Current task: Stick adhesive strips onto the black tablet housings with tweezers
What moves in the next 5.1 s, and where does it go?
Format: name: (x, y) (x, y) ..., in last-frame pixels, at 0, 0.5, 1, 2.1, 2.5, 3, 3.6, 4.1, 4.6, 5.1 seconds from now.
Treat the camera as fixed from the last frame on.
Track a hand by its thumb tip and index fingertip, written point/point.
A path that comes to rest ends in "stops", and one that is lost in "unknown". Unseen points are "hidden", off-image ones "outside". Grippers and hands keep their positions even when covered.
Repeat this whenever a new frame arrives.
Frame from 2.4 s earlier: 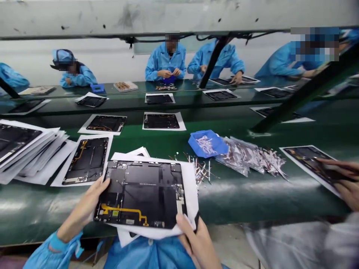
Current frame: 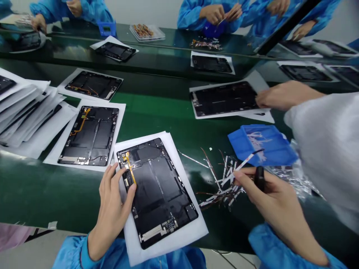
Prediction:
black tablet housing on white foam sheet: (157, 191) (151, 184) stops
black tweezers: (260, 178) (202, 223) (210, 223) (190, 213) (163, 200) (161, 201) (161, 201) (161, 200) stops
thin copper-brown adhesive strip: (247, 160) (193, 191) (154, 186) (167, 200) (146, 188) (146, 187) (148, 188) (148, 188) (148, 187) (146, 185)
left hand: (130, 184)/(126, 170) (178, 214)/(181, 214) (162, 202)/(160, 208) (156, 226)/(165, 220) (124, 218)/(126, 223) (130, 229)/(132, 224) (124, 243)/(137, 217) (125, 213)/(129, 215) (129, 211)/(131, 215) (130, 211)/(132, 215)
right hand: (233, 174)/(234, 177) (183, 208)/(180, 215) (205, 219)/(187, 230) (169, 215)/(174, 213) (144, 204)/(153, 197) (142, 203)/(148, 203) stops

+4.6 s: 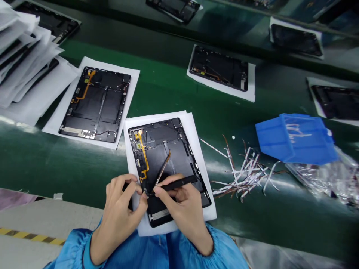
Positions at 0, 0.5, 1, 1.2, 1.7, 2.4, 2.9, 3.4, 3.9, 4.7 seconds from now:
black tweezers: (177, 183) (177, 182) (176, 184) (176, 183) (178, 184) (177, 186) (179, 190) (150, 196) (174, 227) (189, 243)
white strip backing liner: hidden hidden hidden hidden hidden hidden hidden (130, 213) (147, 207) (143, 217)
left hand: (138, 191)/(140, 195) (139, 192)/(141, 195) (139, 191)/(141, 194) (139, 191)/(142, 194) (140, 192)/(141, 194) (140, 191)/(141, 193) (141, 193)/(143, 185) (125, 226)/(134, 223) (140, 221)/(144, 209) (140, 219)/(139, 214)
right hand: (156, 186)/(161, 185) (156, 186)/(161, 184) (155, 186)/(161, 184) (155, 186)/(162, 183) (155, 187)/(161, 185) (155, 188)/(161, 186) (156, 193)/(163, 191) (145, 194)/(148, 192) (164, 206)/(155, 209) (164, 221)/(161, 229)

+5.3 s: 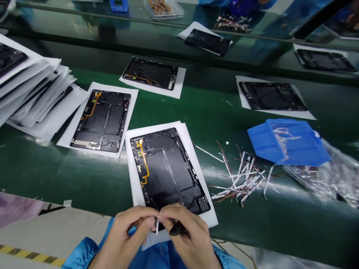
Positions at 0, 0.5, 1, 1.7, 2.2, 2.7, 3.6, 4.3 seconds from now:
black tweezers: (176, 229) (258, 184) (346, 137) (176, 177) (173, 160) (171, 158) (162, 157) (156, 155)
thin copper-brown adhesive strip: hidden hidden hidden (155, 186) (156, 178) (156, 177) stops
left hand: (152, 218)/(161, 216) (145, 224)/(167, 222) (147, 214)/(149, 189) (139, 235)/(149, 194) (138, 235)/(150, 195) (137, 246)/(151, 194) (139, 214)/(153, 194) (139, 210)/(153, 194)

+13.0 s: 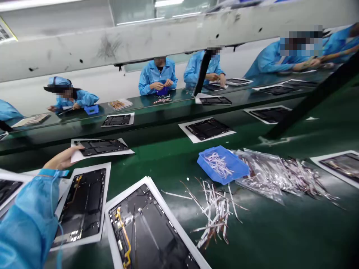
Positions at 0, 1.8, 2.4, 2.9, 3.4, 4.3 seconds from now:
black tablet housing on white foam sheet: (207, 129) (200, 208) (154, 245) (157, 238) (161, 230) (161, 230)
black tweezers: hidden (221, 199) hidden hidden hidden (268, 228)

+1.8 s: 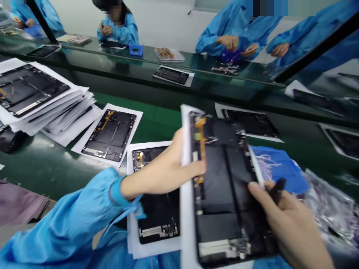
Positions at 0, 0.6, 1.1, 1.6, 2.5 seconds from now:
black tablet housing on white foam sheet: (229, 187) (167, 189) (179, 187) (196, 183) (196, 183)
black tweezers: (277, 191) hidden hidden hidden (314, 240)
left hand: (205, 162)/(201, 126) (139, 170)/(130, 151) unknown

